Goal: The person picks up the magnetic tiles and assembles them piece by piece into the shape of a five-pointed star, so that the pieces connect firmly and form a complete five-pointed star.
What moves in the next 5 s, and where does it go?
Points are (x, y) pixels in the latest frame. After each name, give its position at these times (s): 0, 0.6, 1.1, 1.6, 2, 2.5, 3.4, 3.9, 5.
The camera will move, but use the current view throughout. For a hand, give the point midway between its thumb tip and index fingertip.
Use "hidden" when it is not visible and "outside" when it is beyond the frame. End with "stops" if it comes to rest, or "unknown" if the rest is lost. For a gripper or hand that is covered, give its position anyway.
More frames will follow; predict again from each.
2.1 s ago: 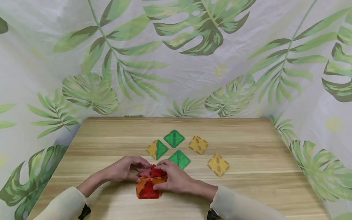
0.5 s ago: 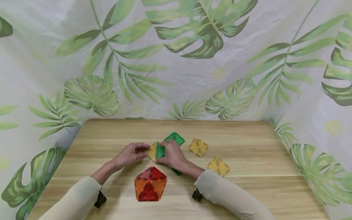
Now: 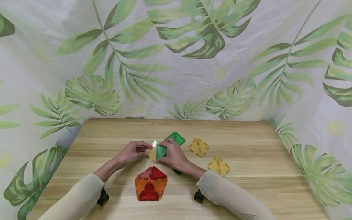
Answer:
red and orange magnetic tile base: (151, 184) (151, 184) (151, 184) (151, 184) (151, 184) (151, 184) (151, 182) (152, 177) (153, 177)
yellow and green tile pair: (157, 152) (154, 154) (147, 159) (144, 166) (143, 167) (143, 168) (142, 168) (138, 169) (137, 171)
left hand: (144, 150) (142, 153) (133, 160) (129, 167) (129, 168) (129, 164) (135, 166) (129, 166) (163, 156)
right hand: (151, 152) (151, 151) (144, 154) (141, 160) (141, 162) (141, 164) (150, 176) (150, 167) (175, 161)

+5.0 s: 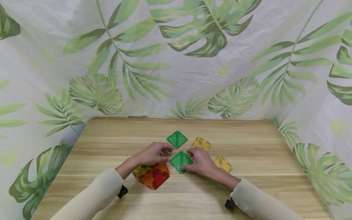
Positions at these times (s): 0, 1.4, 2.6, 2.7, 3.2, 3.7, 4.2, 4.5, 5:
green tile pair: (181, 162) (180, 161) (159, 151) (157, 151) (153, 153) (152, 155) (153, 157) (152, 157) (149, 158)
left hand: (166, 154) (169, 157) (148, 148) (146, 148) (142, 150) (142, 149) (150, 144) (151, 147) (145, 150)
right hand: (177, 159) (176, 161) (157, 148) (155, 148) (151, 149) (151, 154) (150, 167) (150, 167) (155, 166)

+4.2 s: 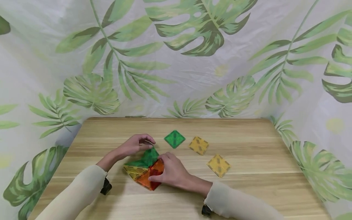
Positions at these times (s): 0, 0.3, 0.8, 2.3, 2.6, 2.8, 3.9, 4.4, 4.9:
red and orange magnetic tile base: (152, 175) (151, 175) (155, 171) (163, 166) stops
yellow and green tile pair: (136, 169) (136, 169) (139, 175) (154, 179) stops
green tile pair: (150, 157) (150, 157) (147, 159) (144, 166) stops
green tile pair: (175, 139) (175, 139) (175, 139) (174, 139) (175, 139) (175, 139) (172, 139) (167, 139) (159, 143)
left hand: (147, 144) (148, 147) (142, 150) (155, 136) (159, 137) (160, 137) (160, 136) (155, 138) (147, 142)
right hand: (147, 167) (147, 168) (153, 166) (173, 137) (172, 138) (171, 139) (169, 136) (165, 136) (157, 141)

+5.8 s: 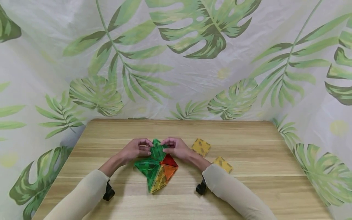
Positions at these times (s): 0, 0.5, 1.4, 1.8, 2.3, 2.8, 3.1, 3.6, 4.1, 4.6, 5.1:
red and orange magnetic tile base: (166, 167) (166, 167) (164, 166) (168, 162) (168, 158) stops
yellow and green tile pair: (157, 179) (157, 179) (158, 182) (169, 178) (176, 171) (179, 170) stops
green tile pair: (147, 167) (147, 167) (147, 169) (151, 173) (161, 175) stops
green tile pair: (158, 151) (156, 153) (157, 154) (155, 157) (157, 162) stops
left hand: (146, 150) (146, 147) (151, 146) (146, 151) (145, 158) (162, 146) (175, 141) (181, 144) (185, 146) (185, 144) (184, 143)
right hand: (156, 147) (155, 150) (154, 166) (162, 164) (168, 162) (187, 148) (196, 144) (198, 146) (194, 147) (191, 148) (190, 146)

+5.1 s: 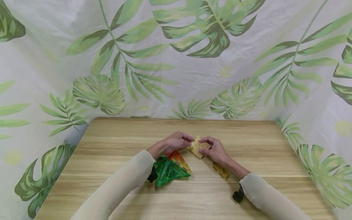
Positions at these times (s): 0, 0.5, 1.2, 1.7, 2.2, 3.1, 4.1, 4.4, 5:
yellow and green tile pair: (181, 169) (181, 169) (181, 169) (181, 169) (181, 169) (181, 171) (189, 160) (190, 159) (188, 156)
green tile pair: (163, 175) (163, 175) (163, 175) (163, 175) (163, 175) (164, 174) (183, 174) (187, 173) (188, 177)
green tile pair: (161, 163) (161, 163) (161, 163) (161, 163) (161, 163) (157, 161) (167, 174) (170, 175) (173, 179)
yellow tile pair: (197, 147) (192, 144) (174, 146) (168, 145) (167, 146) (167, 147) (166, 158) (166, 160) (163, 158)
left hand: (186, 142) (181, 139) (163, 142) (157, 142) (155, 144) (161, 138) (156, 152) (159, 152) (192, 149)
right hand: (192, 145) (187, 141) (172, 142) (165, 142) (164, 143) (170, 159) (184, 157) (186, 154) (208, 152)

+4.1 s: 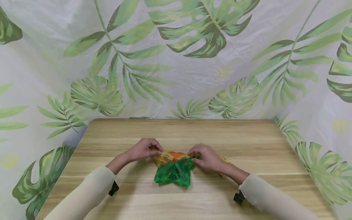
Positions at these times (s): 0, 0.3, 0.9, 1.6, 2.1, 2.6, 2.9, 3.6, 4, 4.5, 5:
yellow tile pair: (224, 163) (224, 163) (224, 163) (219, 166) (218, 165) (217, 166) (218, 167) (218, 164) (214, 157) (197, 152) (182, 146)
left hand: (155, 152) (158, 153) (191, 149) (206, 162) (206, 165) (209, 166) (209, 165) (209, 161) (207, 154) (191, 146) (175, 139)
right hand: (183, 156) (185, 154) (207, 152) (220, 162) (218, 165) (216, 166) (215, 166) (216, 162) (215, 156) (200, 148) (184, 140)

